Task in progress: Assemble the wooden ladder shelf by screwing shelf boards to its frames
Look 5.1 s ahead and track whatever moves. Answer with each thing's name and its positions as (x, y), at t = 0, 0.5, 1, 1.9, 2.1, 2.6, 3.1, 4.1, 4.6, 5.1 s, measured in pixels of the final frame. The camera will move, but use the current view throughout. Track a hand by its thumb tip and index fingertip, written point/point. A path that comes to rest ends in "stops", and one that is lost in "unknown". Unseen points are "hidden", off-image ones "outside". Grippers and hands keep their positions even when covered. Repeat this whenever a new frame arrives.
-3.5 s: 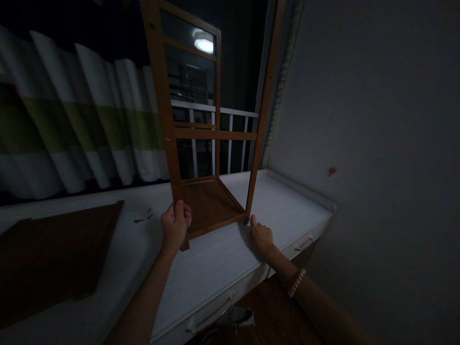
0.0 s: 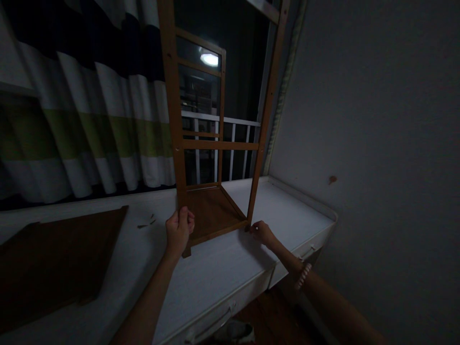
right hand: (251, 229)/(250, 232) (250, 236)/(247, 234) (254, 231)/(255, 237) (252, 235)/(254, 238) (254, 233)/(254, 233) (254, 233)/(251, 234) (252, 231)/(250, 231) (250, 228)/(249, 231) (252, 231)/(248, 230) (256, 240)/(246, 232)

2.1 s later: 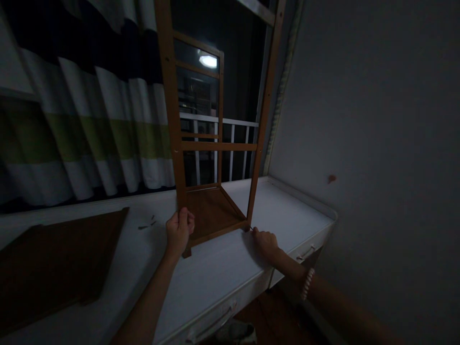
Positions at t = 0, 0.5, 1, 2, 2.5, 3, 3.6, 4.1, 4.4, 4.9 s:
right hand: (253, 233)/(254, 233) (254, 233)/(251, 234) (251, 231)/(250, 231) (250, 228)/(249, 231) (252, 231)/(248, 230) (255, 240)/(246, 232) (255, 239)/(251, 239) (258, 239)/(255, 247) (255, 239)/(253, 244) (252, 237)/(250, 232)

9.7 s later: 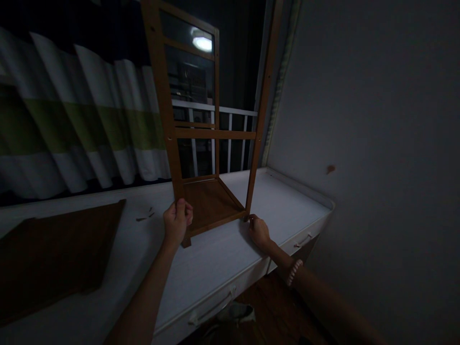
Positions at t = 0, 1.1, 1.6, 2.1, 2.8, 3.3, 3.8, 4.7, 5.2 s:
black L-shaped hex key: (249, 220) (249, 219) (250, 219) (252, 220) (254, 222) (262, 213) (263, 214) (264, 218) (264, 218)
left hand: (183, 199)/(189, 209) (183, 199)/(189, 209) (183, 199)/(189, 209) (183, 200)/(189, 208) (181, 203)/(187, 207) (181, 204)/(186, 208) (182, 205)/(187, 203) (140, 224)/(145, 223) (95, 298)/(81, 273)
right hand: (252, 223)/(246, 219) (249, 216)/(247, 221) (249, 218)/(247, 220) (252, 221)/(250, 218) (250, 221)/(249, 207) (263, 220)/(257, 213) (264, 210)/(259, 202) (246, 122)/(249, 129) (248, 128)/(251, 130)

